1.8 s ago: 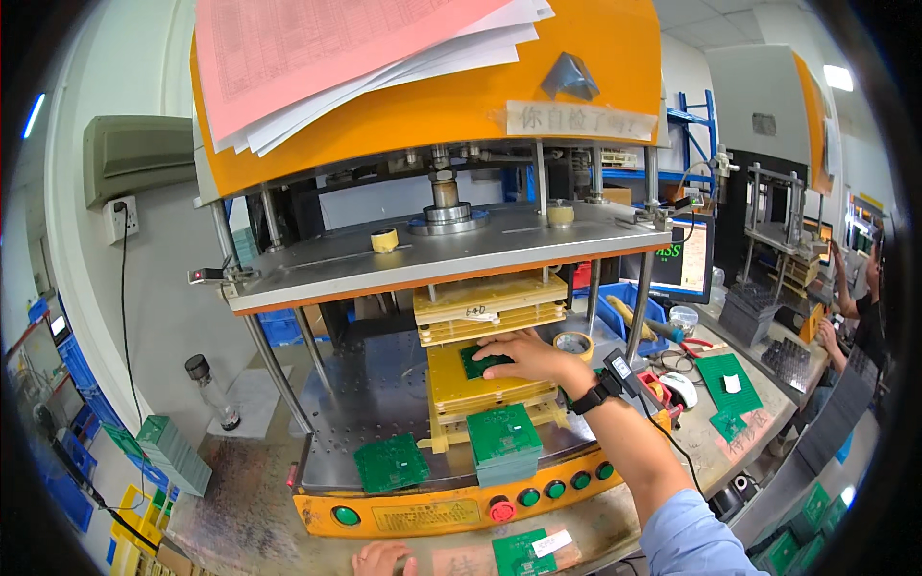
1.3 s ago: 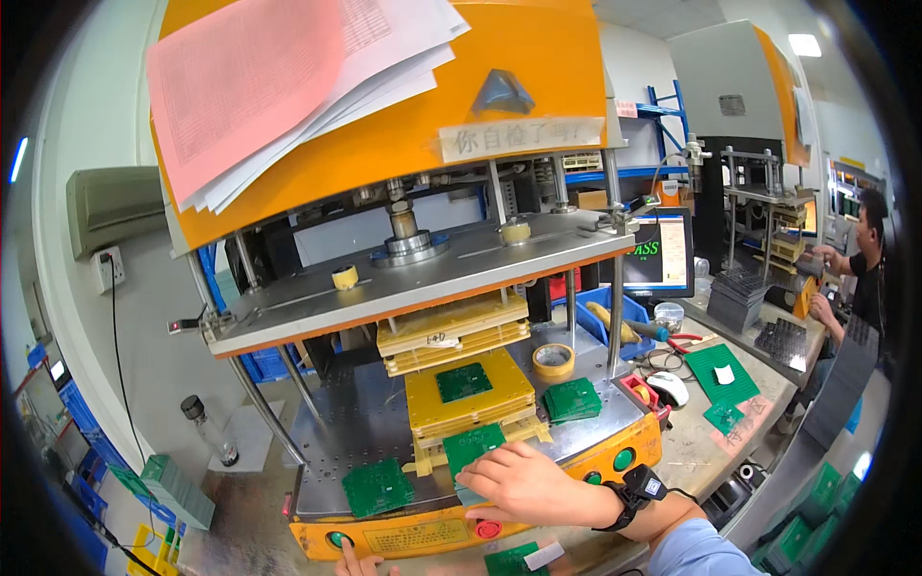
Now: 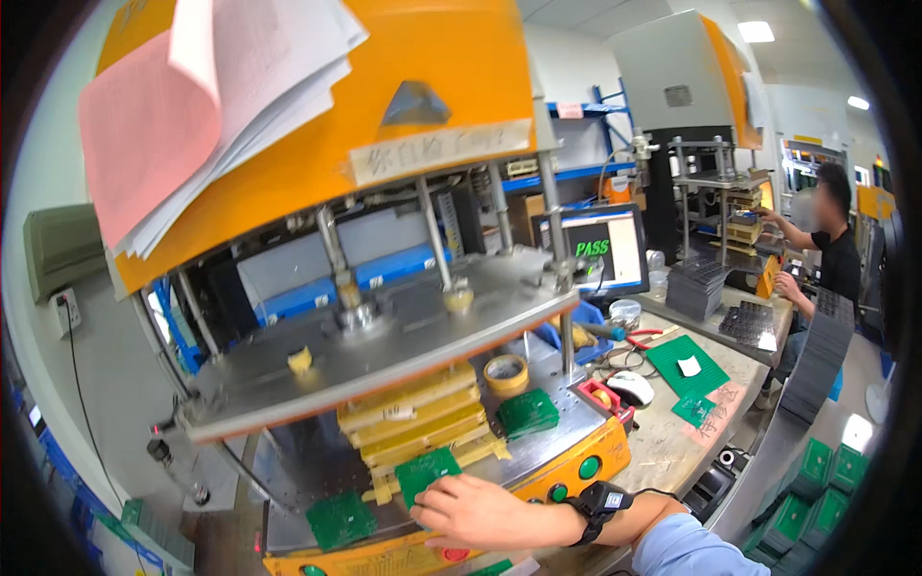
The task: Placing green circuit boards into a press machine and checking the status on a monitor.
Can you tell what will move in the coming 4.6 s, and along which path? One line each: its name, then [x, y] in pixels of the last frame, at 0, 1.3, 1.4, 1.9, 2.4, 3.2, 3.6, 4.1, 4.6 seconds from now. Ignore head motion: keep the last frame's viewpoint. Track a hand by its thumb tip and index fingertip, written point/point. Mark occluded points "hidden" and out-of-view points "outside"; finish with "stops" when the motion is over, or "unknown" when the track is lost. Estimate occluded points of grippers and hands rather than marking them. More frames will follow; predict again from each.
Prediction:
green circuit board: [415, 406] [415, 406] [415, 406] [415, 406] [415, 406] [345, 475] [343, 516] stops
green circuit board: [428, 474] [428, 474] [428, 474] [428, 474] [428, 474] [434, 476] [424, 429] [414, 403] [412, 405]
left hand: outside outside outside outside [338, 554]/[322, 537] [356, 503]/[333, 466] outside outside outside
right hand: [434, 544]/[418, 513] outside outside outside [427, 505]/[427, 490] [439, 502]/[435, 461] [429, 458]/[417, 420] [420, 425]/[408, 397] [417, 427]/[406, 402]

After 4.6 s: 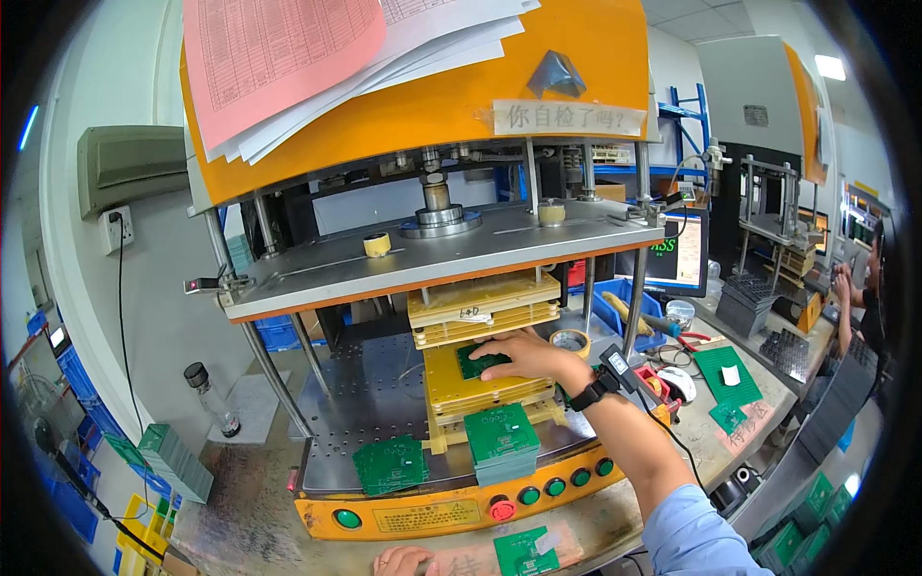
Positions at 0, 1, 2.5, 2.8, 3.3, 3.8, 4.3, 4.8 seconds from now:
green circuit board: [481, 360] [487, 358] [487, 358] [487, 358] [487, 358] [487, 358] [466, 355] [402, 462]
green circuit board: [501, 432] [501, 432] [501, 432] [501, 432] [501, 432] [501, 432] [500, 428] [490, 356]
left hand: [432, 564]/[426, 557] [428, 486]/[400, 430] [384, 555]/[375, 549] [382, 553]/[371, 548] [383, 555]/[372, 550] [455, 403]/[436, 383] [468, 377]/[449, 337] [391, 523]/[381, 505]
right hand: [482, 383]/[473, 357] [504, 501]/[489, 458] [492, 501]/[482, 457] [491, 505]/[479, 467] [493, 506]/[481, 467] [490, 463]/[484, 420] [500, 459]/[493, 414] [488, 378]/[479, 353]

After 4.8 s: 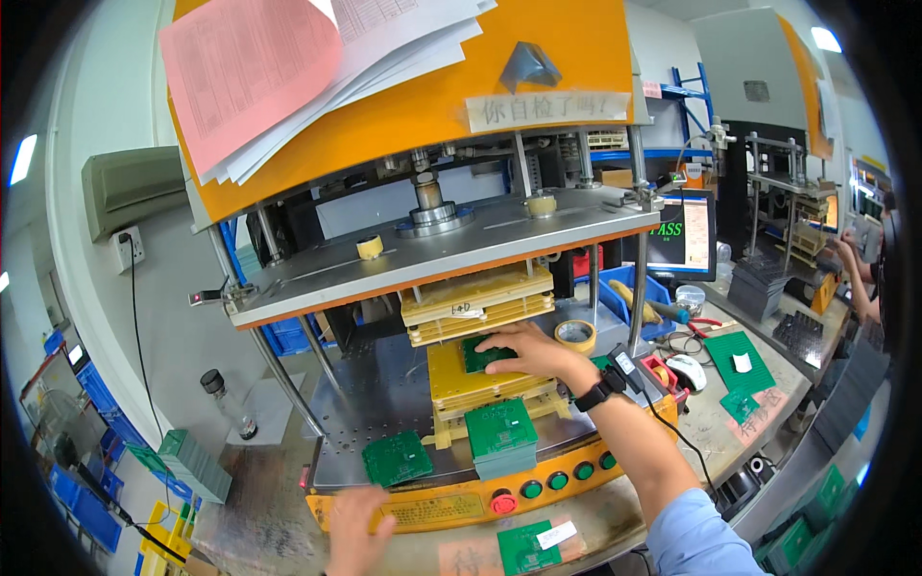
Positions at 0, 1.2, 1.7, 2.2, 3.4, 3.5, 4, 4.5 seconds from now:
green circuit board: [488, 351] [486, 355] hidden hidden [471, 353] [430, 388] [397, 460] [397, 460]
green circuit board: [498, 426] [498, 426] [498, 426] [498, 426] [494, 428] [511, 410] [481, 355] [484, 352]
left hand: [395, 518]/[385, 501] [399, 544]/[381, 530] [404, 544]/[399, 546] [401, 545]/[396, 548] [468, 374]/[450, 328] [431, 416]/[411, 375] [425, 557]/[419, 544] [427, 559]/[421, 550]
right hand: [488, 373]/[479, 349] [482, 488]/[481, 453] [477, 490]/[474, 456] [479, 489]/[475, 456] [498, 462]/[487, 416] [516, 439]/[505, 395] [486, 377]/[476, 353] [489, 373]/[479, 352]

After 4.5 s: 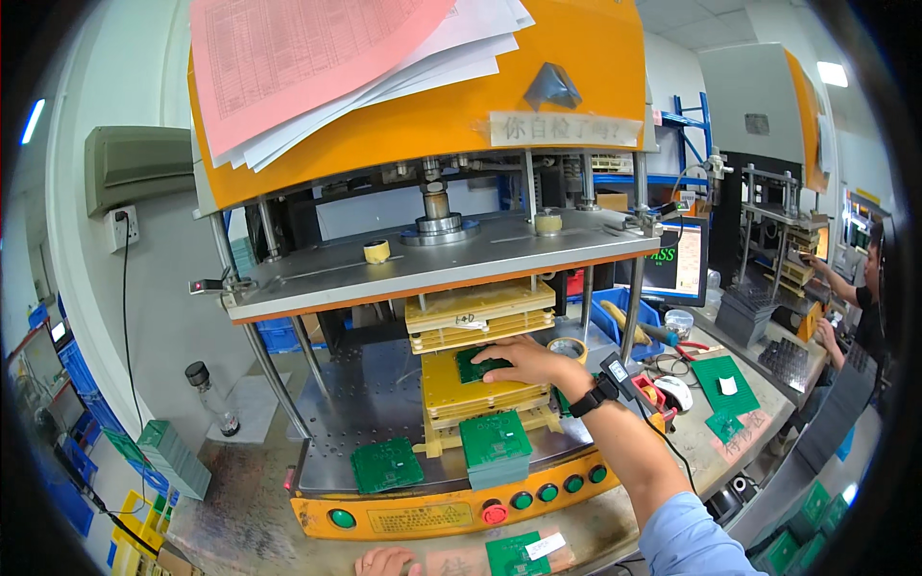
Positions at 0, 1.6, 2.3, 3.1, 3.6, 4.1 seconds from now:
green circuit board: [481, 363] hidden hidden [471, 362] [393, 465] [393, 465]
green circuit board: [494, 438] [494, 438] [494, 438] [495, 437] [492, 362] [479, 366]
left hand: [414, 566]/[407, 557] [377, 550]/[371, 551] [379, 552]/[374, 550] [478, 386]/[463, 347] [396, 512]/[378, 480] [405, 559]/[400, 553]
right hand: [485, 384]/[476, 363] [475, 492]/[473, 462] [472, 494]/[474, 464] [497, 468]/[484, 428] [491, 387]/[482, 361] [480, 388]/[472, 369]

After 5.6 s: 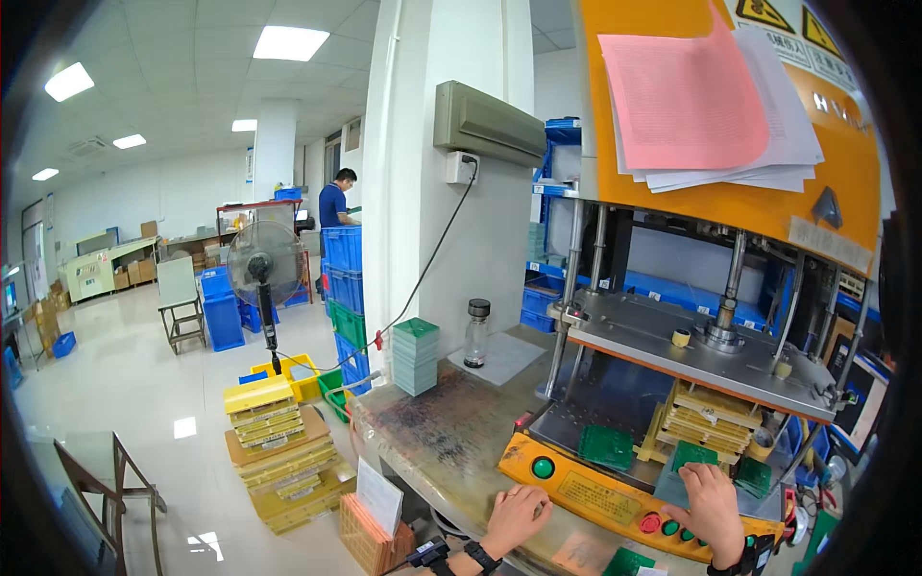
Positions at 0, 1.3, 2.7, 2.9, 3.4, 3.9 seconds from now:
green circuit board: hidden [702, 409] [609, 444] stops
green circuit board: [694, 459] [694, 459] hidden [704, 411] [716, 404] hidden
left hand: [548, 505]/[542, 503] [696, 426]/[697, 393] [556, 550]/[562, 539] [554, 550]/[559, 540] [533, 519]/[533, 503] [585, 488]/[591, 443]

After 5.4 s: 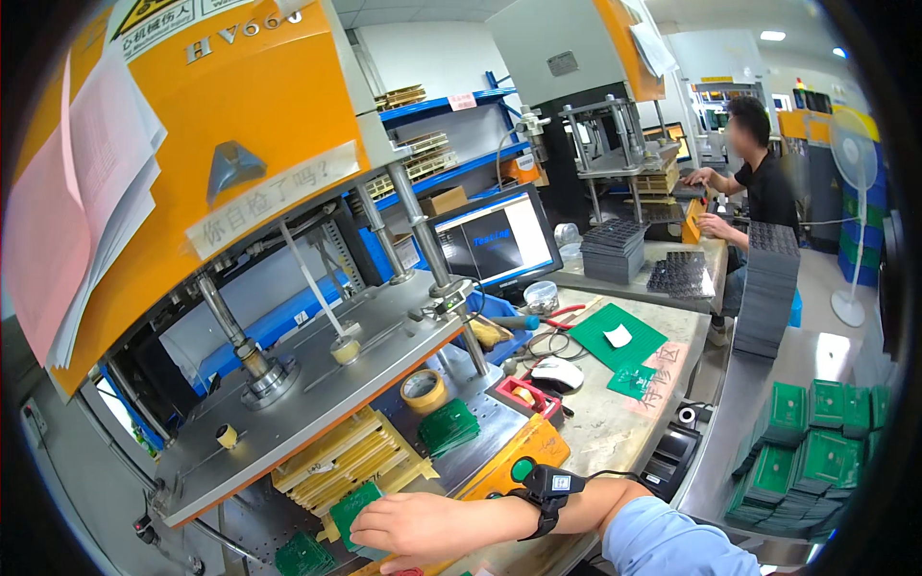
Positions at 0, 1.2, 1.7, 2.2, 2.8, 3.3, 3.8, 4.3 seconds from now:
green circuit board: [326, 449] [326, 449] [326, 449] [326, 449] [326, 449] [326, 448] [319, 457] outside
left hand: outside outside outside outside outside/[300, 571] [336, 467]/[309, 440] [329, 475]/[300, 445] outside
right hand: [391, 572]/[364, 543] outside outside [366, 507]/[327, 470] outside outside outside outside/[335, 563]

